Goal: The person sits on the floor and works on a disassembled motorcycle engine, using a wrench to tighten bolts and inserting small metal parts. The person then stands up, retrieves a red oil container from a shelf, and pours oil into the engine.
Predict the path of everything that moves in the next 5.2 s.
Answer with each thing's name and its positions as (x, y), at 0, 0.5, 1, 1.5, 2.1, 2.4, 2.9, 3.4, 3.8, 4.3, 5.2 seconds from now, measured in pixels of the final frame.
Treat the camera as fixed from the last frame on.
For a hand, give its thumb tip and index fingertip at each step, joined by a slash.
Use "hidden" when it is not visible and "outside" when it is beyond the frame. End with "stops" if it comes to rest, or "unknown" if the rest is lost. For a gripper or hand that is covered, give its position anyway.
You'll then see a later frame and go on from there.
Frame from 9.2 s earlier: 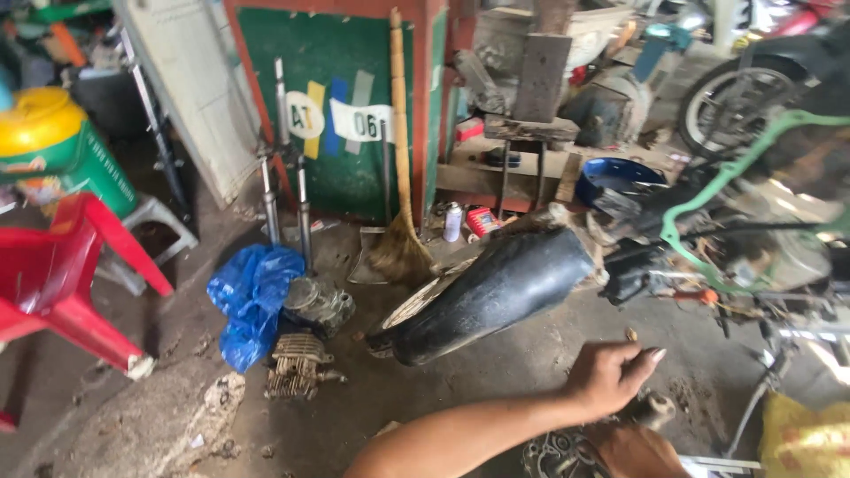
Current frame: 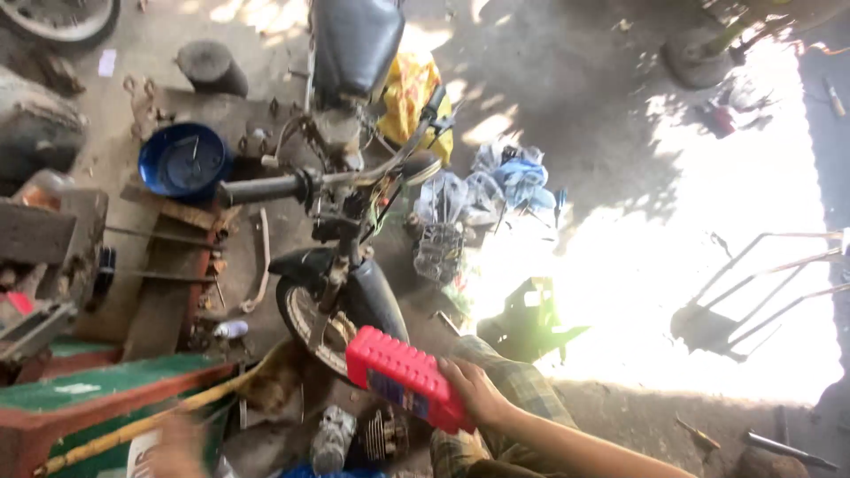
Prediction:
red oil bottle: (405, 381) (448, 414) (455, 381) (443, 367) (413, 371) (412, 381) (434, 359) (445, 331) (440, 327) (436, 339) (441, 354)
right hand: (447, 358)/(441, 354) (479, 379)/(473, 386) (508, 333)/(501, 335) (491, 326)/(480, 323) (456, 339)/(444, 341) (440, 336)/(426, 329) (459, 332)/(449, 329) (472, 310)/(459, 310) (464, 314)/(442, 302) (464, 320)/(453, 315) (468, 324)/(450, 325)

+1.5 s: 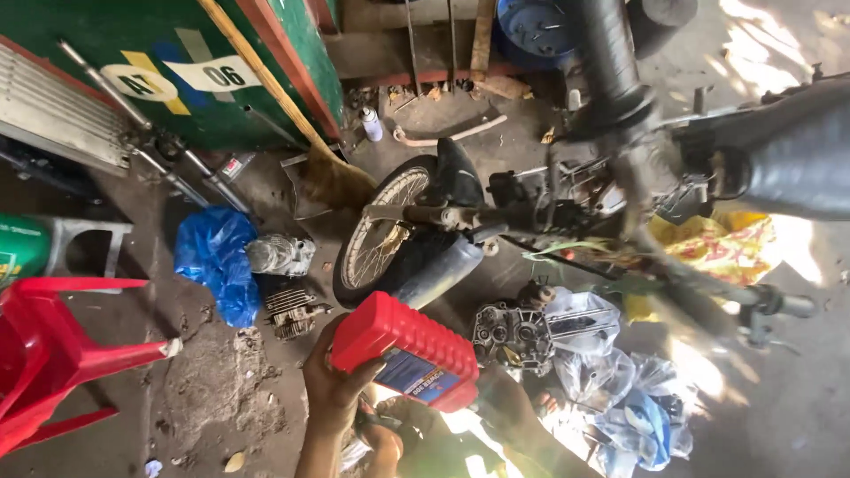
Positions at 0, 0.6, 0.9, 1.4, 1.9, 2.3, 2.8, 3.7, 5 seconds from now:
red oil bottle: (405, 353) (387, 314) (376, 315) (408, 334) (443, 338) (445, 330) (430, 329) (417, 342) (420, 334)
left hand: (382, 364)/(358, 317) (371, 327)/(349, 298) (367, 349)/(341, 327) (402, 374)/(380, 348) (430, 362)/(415, 335) (439, 354)/(424, 337) (430, 365)/(414, 340) (412, 381)/(389, 360) (422, 375)/(397, 354)
right hand: (472, 400)/(469, 382) (434, 351)/(427, 337) (432, 330)/(435, 312) (443, 351)/(443, 339) (475, 361)/(468, 345) (466, 352)/(471, 322) (459, 354)/(460, 339) (457, 361)/(449, 339) (447, 353)/(443, 334)

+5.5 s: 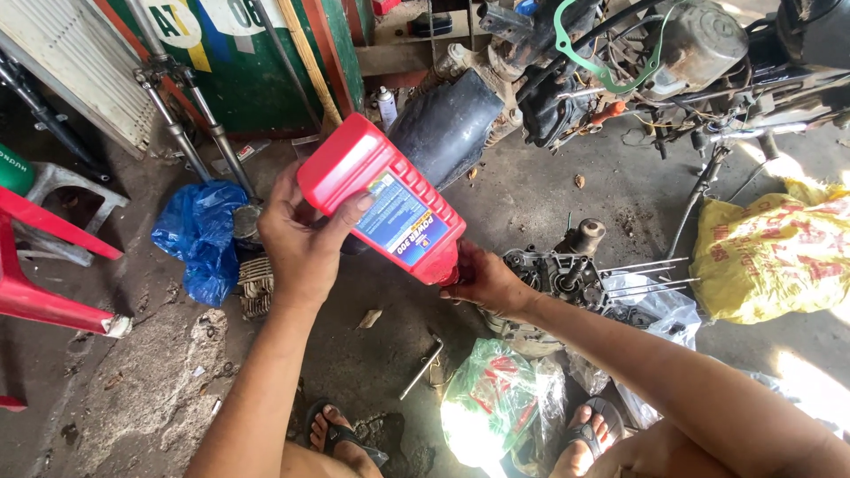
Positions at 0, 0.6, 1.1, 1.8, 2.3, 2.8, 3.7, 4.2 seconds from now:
red oil bottle: (381, 202) (368, 199) (352, 205) (319, 210) (324, 221) (327, 223) (320, 210) (362, 201)
red bottle cap: hidden (438, 287) (431, 294) (416, 304) (409, 311) (403, 314) (409, 299) (419, 290)
left hand: (364, 198)/(330, 159) (344, 187)/(312, 154) (315, 176)/(298, 170) (262, 162)/(271, 165) (272, 168)/(292, 163) (278, 166)/(314, 166) (262, 161)/(291, 157) (335, 191)/(290, 151)
right hand: (442, 292)/(435, 254) (439, 305)/(431, 270) (432, 314)/(422, 281) (427, 332)/(405, 281) (420, 349)/(398, 287) (418, 357)/(392, 287) (416, 339)/(396, 277) (415, 309)/(408, 281)

